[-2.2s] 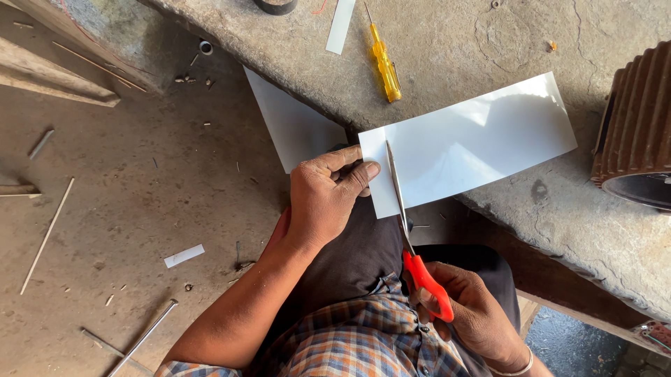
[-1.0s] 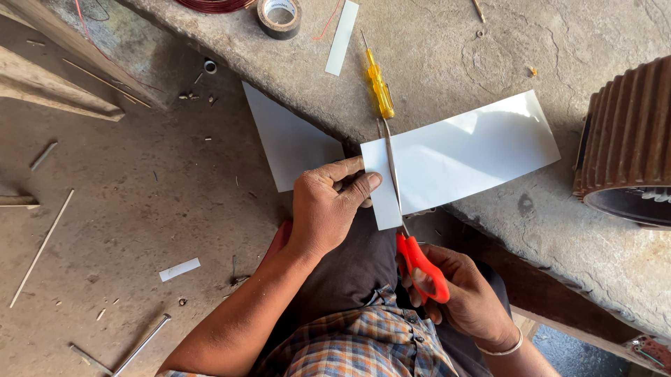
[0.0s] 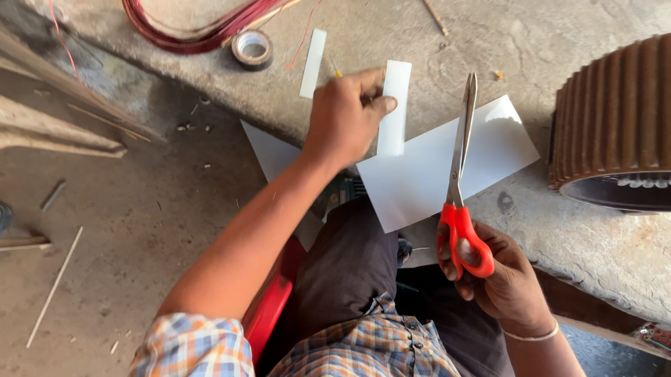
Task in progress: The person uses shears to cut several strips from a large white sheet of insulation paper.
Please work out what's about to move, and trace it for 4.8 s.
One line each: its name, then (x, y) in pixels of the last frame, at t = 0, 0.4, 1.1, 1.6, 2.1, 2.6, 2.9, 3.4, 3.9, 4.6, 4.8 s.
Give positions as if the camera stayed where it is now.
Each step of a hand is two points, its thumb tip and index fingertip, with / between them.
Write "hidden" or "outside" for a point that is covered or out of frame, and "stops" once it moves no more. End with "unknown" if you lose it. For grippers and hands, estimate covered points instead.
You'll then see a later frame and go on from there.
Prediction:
red-handled shears: (457, 197) (492, 230) (439, 306) (438, 314) (437, 318) (436, 310) (416, 291) stops
wide white paper strip: (394, 108) (361, 149) (370, 198) (369, 199) (364, 200) (366, 202) stops
left hand: (391, 102)/(385, 74) (359, 151)/(353, 143) (366, 191)/(361, 185) (363, 193)/(362, 190) (359, 195)/(358, 194) (362, 198)/(360, 196) stops
right hand: (467, 245)/(443, 231) (505, 275)/(471, 258) (463, 345)/(443, 333) (457, 352)/(448, 343) (461, 355)/(447, 346) (457, 345)/(447, 343) (430, 329)/(423, 324) (425, 325)/(418, 317) (425, 323)/(416, 321) stops

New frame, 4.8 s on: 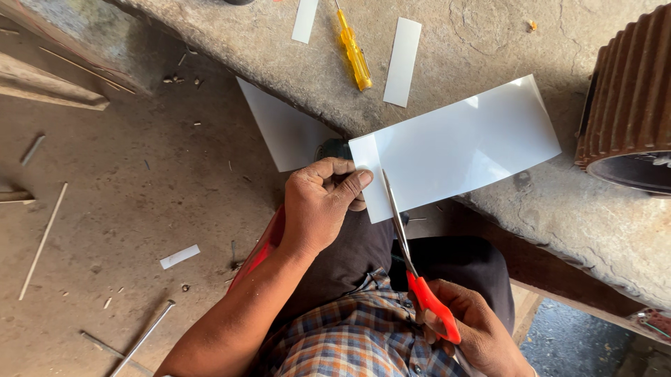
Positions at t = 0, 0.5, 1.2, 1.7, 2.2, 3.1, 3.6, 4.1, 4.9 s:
red-handled shears: (412, 270) (411, 266) (413, 255) (410, 245) (410, 235) (417, 199) (546, 185) (476, 288) (411, 273)
large white insulation paper sheet: (459, 149) (460, 152) (464, 152) (466, 160) (467, 164) (477, 155) (496, 144) (493, 144) (461, 145)
wide white paper strip: (371, 179) (375, 183) (379, 184) (382, 187) (385, 190) (395, 178) (445, 59) (427, 70) (427, 70)
left hand: (367, 173)/(362, 173) (371, 177)/(367, 178) (374, 179)/(371, 179) (379, 181)/(373, 180) (380, 183)/(375, 182) (393, 170)/(389, 170) (449, 55)/(439, 17) (411, 189)/(386, 171) (388, 192)/(385, 153)
right hand: (425, 308)/(416, 303) (426, 304)/(413, 299) (426, 290)/(415, 290) (423, 284)/(410, 281) (422, 273)/(407, 265) (428, 240)/(411, 237) (537, 244)/(510, 228) (492, 345)/(462, 313) (425, 313)/(406, 307)

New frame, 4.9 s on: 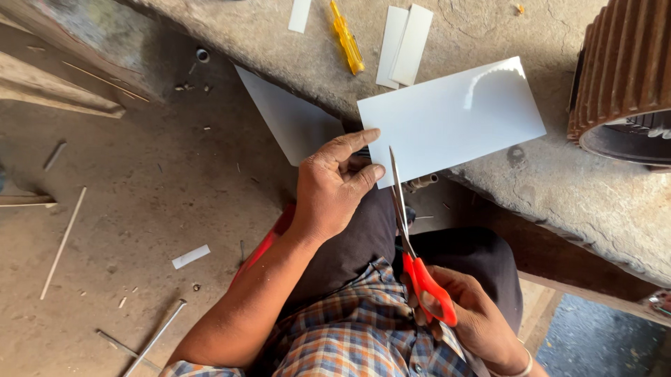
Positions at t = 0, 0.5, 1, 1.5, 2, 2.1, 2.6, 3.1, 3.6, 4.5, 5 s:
red-handled shears: (410, 251) (408, 247) (409, 248) (410, 249) (412, 247) (412, 243) (413, 234) (414, 228) (413, 215) (425, 172) (437, 301)
large white insulation paper sheet: (453, 121) (453, 121) (452, 122) (451, 122) (455, 129) (457, 131) (459, 131) (460, 132) (466, 134) (479, 139) (479, 139)
narrow white paper strip: hidden hidden hidden hidden hidden hidden hidden hidden hidden (392, 140) (377, 41)
left hand: (382, 169)/(378, 131) (381, 169)/(378, 127) (381, 169)/(378, 128) (381, 169)/(377, 129) (382, 163)/(375, 122) (384, 165)/(377, 125) (386, 164)/(380, 123) (390, 165)/(384, 124) (395, 167)/(389, 126) (396, 138)/(390, 88) (396, 167)/(370, 151)
right hand: (423, 289)/(406, 286) (419, 285)/(403, 278) (420, 286)/(403, 277) (420, 287)/(403, 278) (424, 284)/(407, 281) (427, 280)/(407, 278) (425, 271)/(409, 269) (425, 260)/(409, 264) (425, 248)/(408, 250) (434, 212)/(413, 216) (468, 310)/(450, 323)

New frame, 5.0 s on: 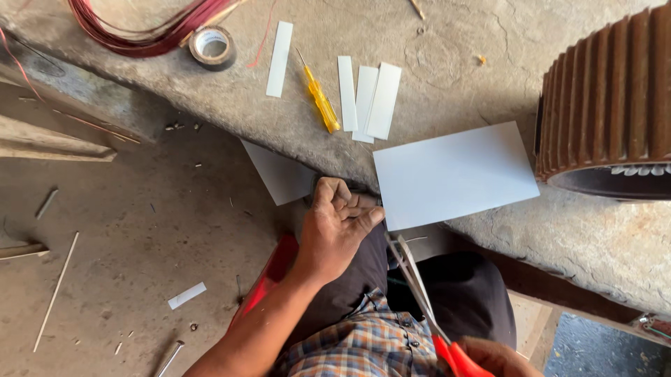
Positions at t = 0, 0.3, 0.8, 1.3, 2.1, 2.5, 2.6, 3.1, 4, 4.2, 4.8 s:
red-handled shears: (436, 329) (448, 327) (415, 288) (412, 284) (411, 282) (411, 278) (411, 271) (410, 263) (409, 238) (409, 230) (429, 238)
large white insulation paper sheet: (455, 176) (454, 179) (455, 169) (453, 167) (450, 176) (448, 172) (450, 174) (451, 167) (459, 173) (460, 175) (471, 172)
narrow white paper strip: hidden hidden hidden hidden hidden hidden hidden hidden (394, 193) (395, 196) (362, 119)
left hand: (379, 210)/(354, 195) (391, 215)/(372, 188) (393, 210)/(390, 171) (390, 207)/(386, 169) (390, 206)/(381, 164) (390, 203)/(381, 161) (391, 203)/(383, 162) (394, 201)/(387, 159) (399, 206)/(391, 164) (400, 209)/(392, 168) (370, 142)/(346, 109)
right hand: (466, 337)/(451, 350) (467, 352)/(453, 357) (426, 329)/(414, 318) (424, 328)/(413, 317) (425, 327)/(412, 325) (421, 322)/(411, 321) (423, 315)/(410, 311) (420, 302)/(410, 305) (420, 272)/(404, 274) (422, 264)/(404, 266) (446, 286)/(426, 280)

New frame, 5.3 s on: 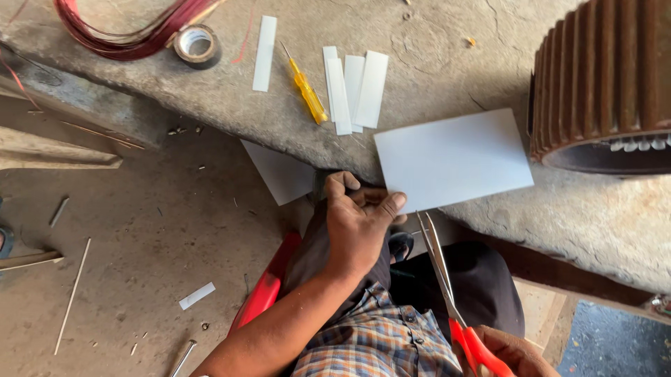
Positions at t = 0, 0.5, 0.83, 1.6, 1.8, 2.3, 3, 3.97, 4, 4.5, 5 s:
red-handled shears: (456, 316) (441, 316) (437, 314) (407, 282) (406, 282) (406, 283) (406, 280) (402, 256) (402, 256) (402, 241) (402, 218)
large white insulation paper sheet: (454, 161) (428, 166) (422, 162) (425, 168) (425, 168) (424, 169) (429, 177) (429, 182) (429, 182) (436, 182) (445, 176)
left hand: (397, 198)/(363, 184) (377, 210)/(374, 182) (372, 206)/(363, 166) (373, 211)/(366, 170) (373, 211)/(367, 170) (373, 212)/(366, 170) (374, 206)/(364, 166) (378, 209)/(369, 167) (377, 209)/(369, 167) (381, 209)/(373, 166) (385, 203)/(377, 158)
right hand: (473, 355)/(460, 350) (466, 361)/(451, 351) (457, 358)/(447, 352) (418, 321)/(406, 317) (418, 320)/(408, 319) (417, 321)/(410, 318) (416, 318)/(407, 313) (414, 295)/(400, 292) (412, 295)/(400, 293) (412, 280)/(399, 276) (415, 257)/(398, 255)

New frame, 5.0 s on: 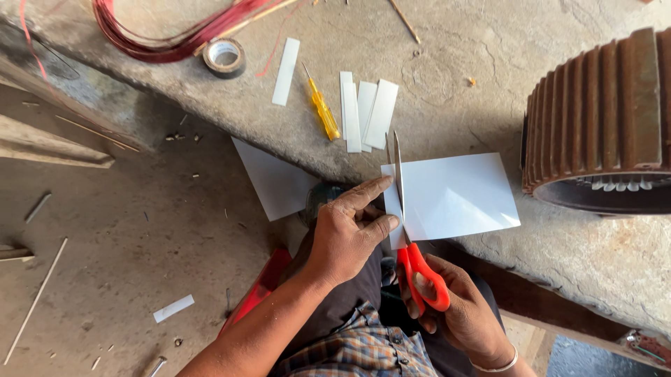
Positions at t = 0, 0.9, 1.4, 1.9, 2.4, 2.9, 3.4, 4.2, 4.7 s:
red-handled shears: (407, 237) (402, 222) (449, 290) (438, 342) (419, 311) (418, 311) (416, 306) (417, 295) (418, 281)
large white insulation paper sheet: (451, 199) (456, 194) (456, 194) (445, 203) (450, 208) (446, 208) (446, 214) (444, 219) (447, 221)
narrow white paper strip: (393, 206) (388, 202) (369, 127) stops
left hand: (394, 221)/(388, 179) (391, 214)/(382, 173) (390, 212)/(348, 186) (395, 228)/(388, 203) (400, 236)/(396, 197) (399, 235)/(393, 197) stops
right hand: (419, 273)/(400, 273) (411, 260)/(396, 260) (466, 339)/(445, 332) outside/(440, 374) (429, 352)/(414, 349) (427, 351)/(413, 348) (427, 348)/(411, 345) (429, 334)/(411, 332) (427, 319)/(411, 318)

